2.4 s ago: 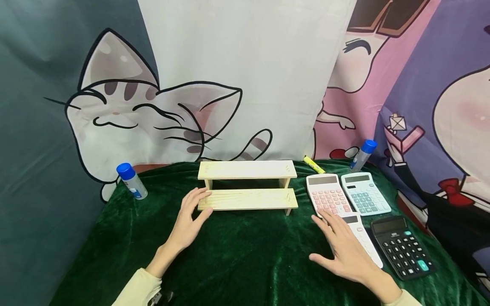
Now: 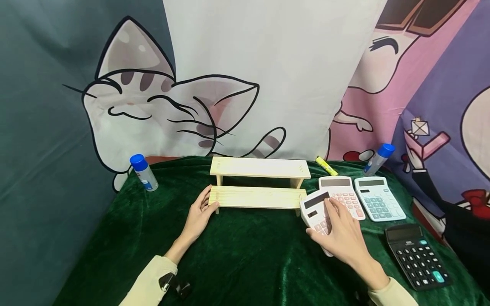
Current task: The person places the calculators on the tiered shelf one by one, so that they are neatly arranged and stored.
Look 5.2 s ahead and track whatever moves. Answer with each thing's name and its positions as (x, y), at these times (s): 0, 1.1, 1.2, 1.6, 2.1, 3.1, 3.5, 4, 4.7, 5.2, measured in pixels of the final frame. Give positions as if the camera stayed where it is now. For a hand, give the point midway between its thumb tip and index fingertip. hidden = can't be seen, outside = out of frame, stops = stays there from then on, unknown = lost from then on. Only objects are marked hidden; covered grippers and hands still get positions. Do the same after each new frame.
white calculator with pink number keys: (323, 221) (252, 166) (248, 164) (241, 163) stops
right hand: (316, 216) (245, 165) (241, 164) (232, 163) (243, 167) (241, 180) (238, 180) (243, 177) (330, 179) (329, 191)

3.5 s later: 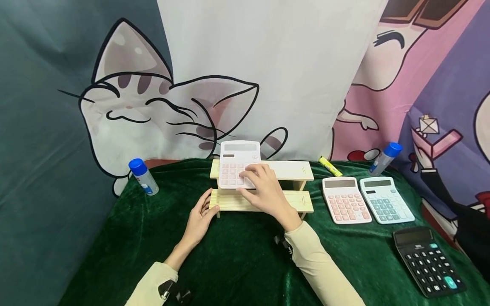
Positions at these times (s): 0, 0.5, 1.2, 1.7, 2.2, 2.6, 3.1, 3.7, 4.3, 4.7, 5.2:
pale pink calculator: (346, 200) (346, 200) (346, 201) (345, 200) (345, 200) (345, 198) (343, 192) (326, 170) (292, 165) stops
right hand: (238, 183) (243, 180) (333, 181) (333, 193) (335, 197) (337, 195) (338, 189) (321, 171) (286, 166) (281, 165) (296, 177)

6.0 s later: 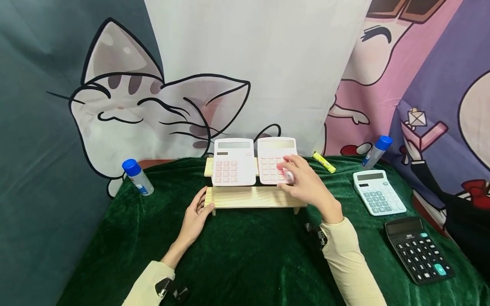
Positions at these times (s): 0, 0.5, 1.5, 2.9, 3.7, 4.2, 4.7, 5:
black calculator: (417, 250) (417, 250) (417, 250) (413, 248) (380, 230) (333, 216) (286, 212) (262, 208)
right hand: (278, 176) (276, 177) (325, 186) (413, 244) (378, 223) (328, 215) (281, 213) (258, 207)

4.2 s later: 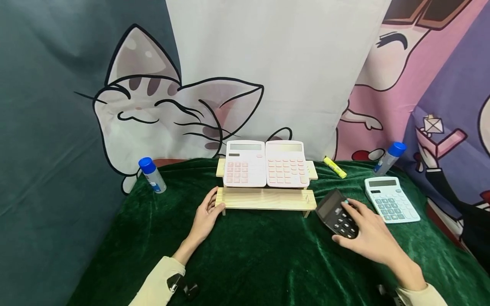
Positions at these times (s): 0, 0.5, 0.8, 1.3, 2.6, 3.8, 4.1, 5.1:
black calculator: (343, 220) (296, 214) (272, 209) (257, 205) (248, 204) (244, 200) stops
right hand: (338, 219) (290, 215) (268, 209) (256, 202) (249, 217) (253, 216) (291, 201) (385, 192)

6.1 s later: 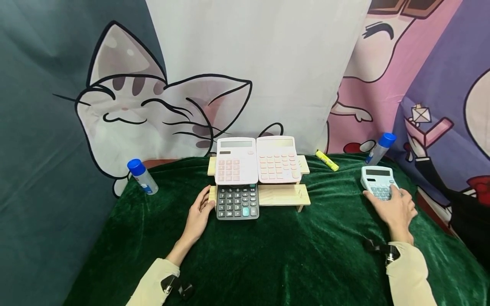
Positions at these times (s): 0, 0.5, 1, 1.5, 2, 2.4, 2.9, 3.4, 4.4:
light blue calculator: (383, 188) (372, 180) (344, 195) (312, 211) (291, 203) (286, 200) (284, 201) (282, 199) hidden
right hand: (382, 189) (372, 182) (343, 199) (312, 216) (291, 208) (286, 204) (288, 208) (288, 209) unknown

